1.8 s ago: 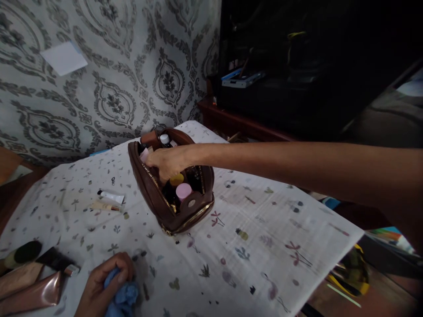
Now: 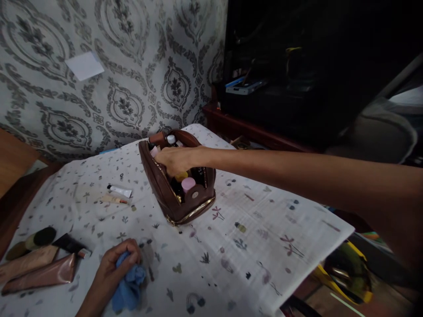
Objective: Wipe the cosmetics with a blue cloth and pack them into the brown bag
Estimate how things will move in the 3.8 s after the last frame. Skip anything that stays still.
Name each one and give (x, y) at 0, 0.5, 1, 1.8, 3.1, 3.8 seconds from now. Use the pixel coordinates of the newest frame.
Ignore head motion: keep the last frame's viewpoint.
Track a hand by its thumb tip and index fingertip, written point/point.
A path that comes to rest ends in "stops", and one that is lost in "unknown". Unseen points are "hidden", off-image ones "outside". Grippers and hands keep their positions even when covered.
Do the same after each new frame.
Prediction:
blue cloth: (128, 284) (129, 284) (127, 283) (41, 243) (112, 259) (123, 271)
green jar with dark lid: (41, 239) (41, 239) (41, 239) hidden (138, 241) (139, 236)
left hand: (137, 251)/(134, 265) (137, 250)/(133, 265) (139, 249)/(134, 262) (45, 226)/(37, 232) (113, 246)/(119, 237) (125, 252)/(128, 231)
right hand: (172, 174)/(167, 172) (173, 174)/(166, 171) (155, 161)/(155, 167) (132, 264)/(139, 272) (131, 258)/(127, 239) (129, 258)/(133, 236)

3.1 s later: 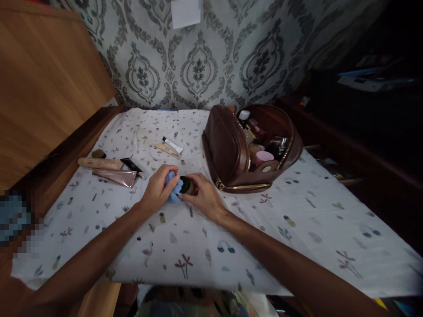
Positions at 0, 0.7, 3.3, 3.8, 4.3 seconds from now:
blue cloth: (173, 186) (179, 198) hidden hidden hidden
green jar with dark lid: (188, 186) (191, 183) (184, 194) (193, 188) (208, 180)
left hand: (179, 176)/(180, 174) (187, 185)/(186, 174) unknown
right hand: (180, 194)/(181, 179) (184, 192)/(189, 179) (179, 206)/(177, 181) (189, 202)/(186, 175) (204, 197)/(199, 163)

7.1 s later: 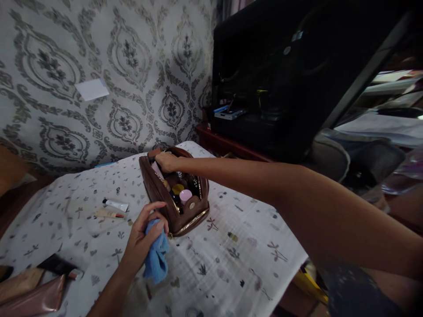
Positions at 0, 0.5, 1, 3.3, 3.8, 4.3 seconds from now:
blue cloth: (156, 254) (156, 254) (153, 253) hidden (27, 275) (118, 295)
brown jar with black lid: (5, 273) (5, 273) (5, 273) hidden (36, 244) (122, 261)
right hand: (163, 169)/(159, 167) (165, 170)/(156, 165) (169, 152)/(166, 153) (126, 282)/(123, 290) (124, 284)/(122, 291) (117, 278)/(124, 253)

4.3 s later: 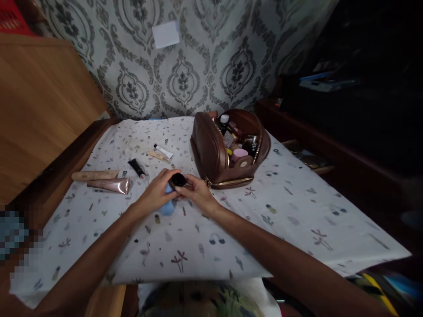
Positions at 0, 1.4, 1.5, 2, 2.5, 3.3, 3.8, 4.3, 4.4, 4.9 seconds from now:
blue cloth: (168, 202) (170, 200) (168, 199) (173, 201) (171, 205) (170, 206) (181, 213) hidden hidden hidden
brown jar with black lid: (178, 180) (177, 189) (177, 187) (184, 182) (186, 188) (187, 178) (207, 167) (279, 118) (297, 96) (249, 112)
left hand: (179, 190)/(182, 173) (174, 184)/(177, 181) (170, 182)/(175, 180) (178, 189)/(177, 177) (173, 193)/(175, 186) (170, 173)/(175, 179) (194, 180)/(195, 186) (217, 176)/(219, 178) (218, 175)/(219, 175) (216, 176)/(230, 155)
right hand: (173, 189)/(176, 180) (172, 199)/(172, 189) (172, 195)/(173, 188) (180, 185)/(176, 184) (181, 183)/(178, 191) (174, 197)/(175, 176) (195, 194)/(193, 168) (236, 174)/(232, 150) (242, 162)/(238, 142) (233, 137)/(231, 131)

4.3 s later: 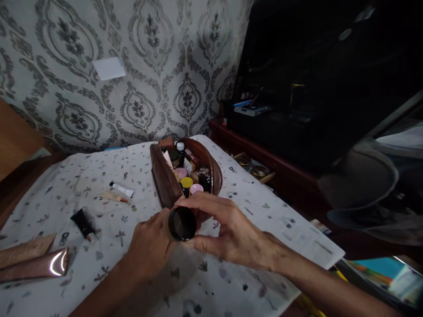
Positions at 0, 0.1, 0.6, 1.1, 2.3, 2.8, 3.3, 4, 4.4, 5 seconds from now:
blue cloth: hidden hidden hidden (178, 228) hidden hidden hidden (125, 225) (121, 226) (122, 263)
brown jar with black lid: (180, 224) (186, 211) (181, 159) hidden hidden hidden hidden hidden hidden hidden
slim beige tube: (114, 197) (114, 197) (114, 197) (114, 197) (114, 197) (114, 197) (114, 197) hidden hidden (141, 231)
left hand: (173, 225)/(178, 223) (175, 222)/(177, 218) (175, 220)/(184, 196) (178, 219)/(184, 196) (179, 218)/(183, 196) (176, 220)/(182, 200) (175, 226)/(178, 203) (122, 203)/(123, 202) (127, 203)/(122, 202) (126, 231)/(124, 242)
right hand: (180, 243)/(173, 209) (184, 225)/(179, 196) (186, 170)/(184, 163) unknown

